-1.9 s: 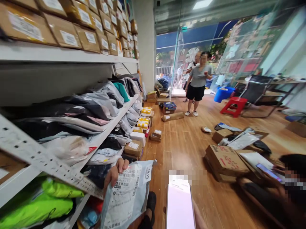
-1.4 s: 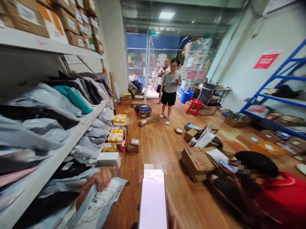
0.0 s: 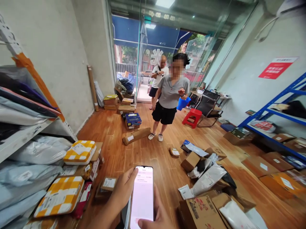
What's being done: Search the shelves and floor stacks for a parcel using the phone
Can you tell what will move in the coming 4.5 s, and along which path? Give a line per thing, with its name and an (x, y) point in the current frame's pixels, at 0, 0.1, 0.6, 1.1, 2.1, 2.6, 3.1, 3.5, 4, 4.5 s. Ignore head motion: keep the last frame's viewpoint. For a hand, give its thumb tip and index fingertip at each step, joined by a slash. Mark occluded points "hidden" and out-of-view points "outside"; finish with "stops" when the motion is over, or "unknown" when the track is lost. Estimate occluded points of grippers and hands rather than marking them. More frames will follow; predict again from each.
smartphone: (143, 198) (140, 181) (133, 153) (135, 146) (143, 144) (143, 145) (142, 146) (142, 148) (140, 143) (141, 143)
gray-blue plastic mailer with white labels: (126, 213) (125, 190) (119, 159) (124, 154) (135, 159) (133, 158) (134, 161) (132, 158) (130, 154) (132, 156)
left hand: (139, 167)/(140, 177) (137, 155)/(138, 165) (132, 135)/(132, 143) (135, 130)/(135, 138) (139, 153)/(141, 139) (138, 148)/(140, 137) (137, 156)/(139, 140) (136, 159)/(138, 141) (136, 135)/(137, 141) (136, 146)/(141, 136)
right hand: (141, 223)/(147, 181) (137, 199)/(144, 169) (130, 160)/(138, 147) (135, 152)/(139, 141) (150, 136)/(143, 138) (144, 144)/(145, 138) (144, 150)/(143, 139) (145, 136)/(139, 141) (148, 132)/(138, 138) (148, 131)/(138, 137)

